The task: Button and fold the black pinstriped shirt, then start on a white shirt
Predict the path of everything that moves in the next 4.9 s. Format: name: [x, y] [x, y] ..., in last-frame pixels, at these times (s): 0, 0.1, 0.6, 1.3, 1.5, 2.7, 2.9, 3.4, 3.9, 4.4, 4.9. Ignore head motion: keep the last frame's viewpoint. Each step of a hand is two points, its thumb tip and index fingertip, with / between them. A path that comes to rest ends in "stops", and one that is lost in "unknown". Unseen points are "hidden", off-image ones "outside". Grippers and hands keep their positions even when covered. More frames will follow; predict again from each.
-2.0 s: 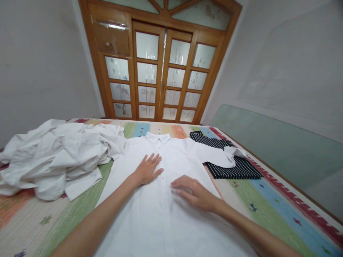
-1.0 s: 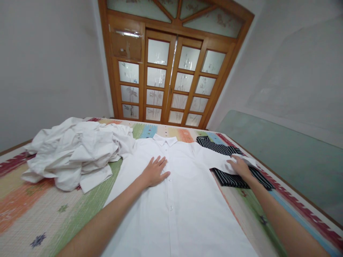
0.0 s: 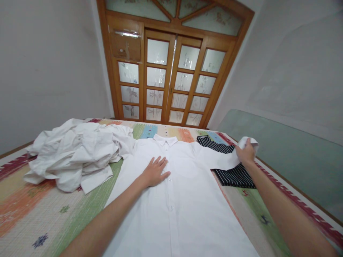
left hand: [169, 173]/[169, 162] [169, 173]/[168, 162] [169, 172]/[168, 162] [159, 163]/[161, 163] [162, 162]/[165, 160] [152, 157]/[148, 147] [148, 155]/[145, 148] [144, 156]/[147, 152] [146, 158]/[144, 151] [148, 159]/[147, 153] [149, 159]/[148, 153]
right hand: [235, 146]/[248, 138] [232, 140]/[246, 132] [184, 138]/[191, 123] [156, 168]/[154, 163] [156, 170]/[154, 168] [153, 170]/[148, 163] [153, 170]/[148, 161] [154, 170]/[148, 164] [161, 160]/[159, 153] [178, 154]/[180, 149] [186, 151]/[192, 147]

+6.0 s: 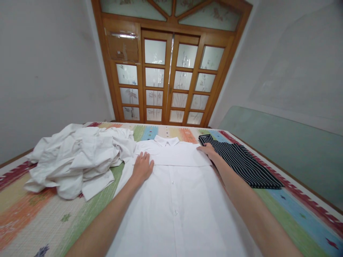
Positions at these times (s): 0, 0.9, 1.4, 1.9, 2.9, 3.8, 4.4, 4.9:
white button-up shirt: [173, 194] [174, 194] [174, 194] [173, 194] [170, 193] [171, 192] [166, 189] [169, 190]
left hand: [152, 161]/[150, 155] [152, 161]/[150, 155] [152, 161]/[149, 155] [152, 161]/[150, 155] [125, 146]/[124, 141] [119, 124]/[118, 122] [190, 154]/[187, 148] [137, 148]/[139, 147]
right hand: [197, 149]/[202, 145] [197, 149]/[198, 150] [201, 151]/[203, 150] [186, 151]/[189, 146] [186, 151]/[192, 145] [186, 150]/[192, 146] [198, 143]/[190, 150] [195, 148]/[190, 147]

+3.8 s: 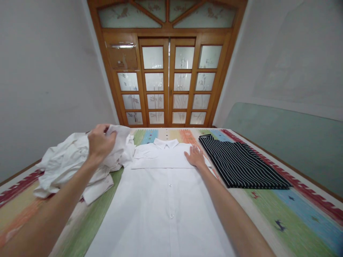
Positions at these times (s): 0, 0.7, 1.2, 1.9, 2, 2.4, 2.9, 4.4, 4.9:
left hand: [115, 131]/[113, 129] [188, 156]/[185, 150] [135, 152]/[137, 151] [139, 156]/[141, 153] [139, 156]/[141, 153] [141, 155]/[140, 156] [143, 159]/[144, 149] [139, 154]/[137, 155] [134, 164]/[132, 160]
right hand: [186, 152]/[191, 147] [196, 144]/[189, 151] [193, 149]/[189, 149] [198, 140]/[196, 135] [197, 140]/[196, 134] [200, 140]/[200, 140] [197, 143]/[196, 147] [195, 148]/[197, 150] [197, 153]/[196, 148]

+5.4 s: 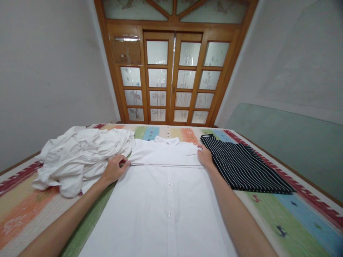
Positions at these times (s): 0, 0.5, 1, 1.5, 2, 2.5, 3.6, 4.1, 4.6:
left hand: [130, 162]/[126, 165] [134, 149]/[131, 152] [136, 144]/[137, 147] [136, 146]/[134, 146] [136, 145]/[136, 144] [150, 154]/[148, 149] [142, 145]/[143, 144] [140, 146]/[139, 146] [141, 144]/[139, 142]
right hand: [200, 151]/[197, 147] [200, 151]/[197, 148] [200, 151]/[197, 148] [201, 151]/[200, 147] [200, 149]/[199, 147] [181, 154]/[183, 149] unknown

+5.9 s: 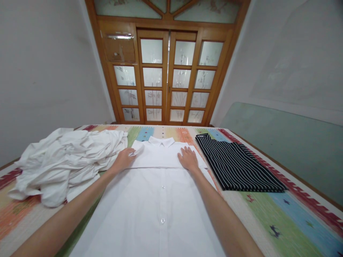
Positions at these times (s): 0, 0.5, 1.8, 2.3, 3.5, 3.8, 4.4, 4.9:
left hand: [135, 157]/[137, 154] [136, 155]/[135, 155] [136, 150]/[143, 147] [134, 142]/[133, 144] [134, 147]/[129, 143] [135, 148]/[130, 146] unknown

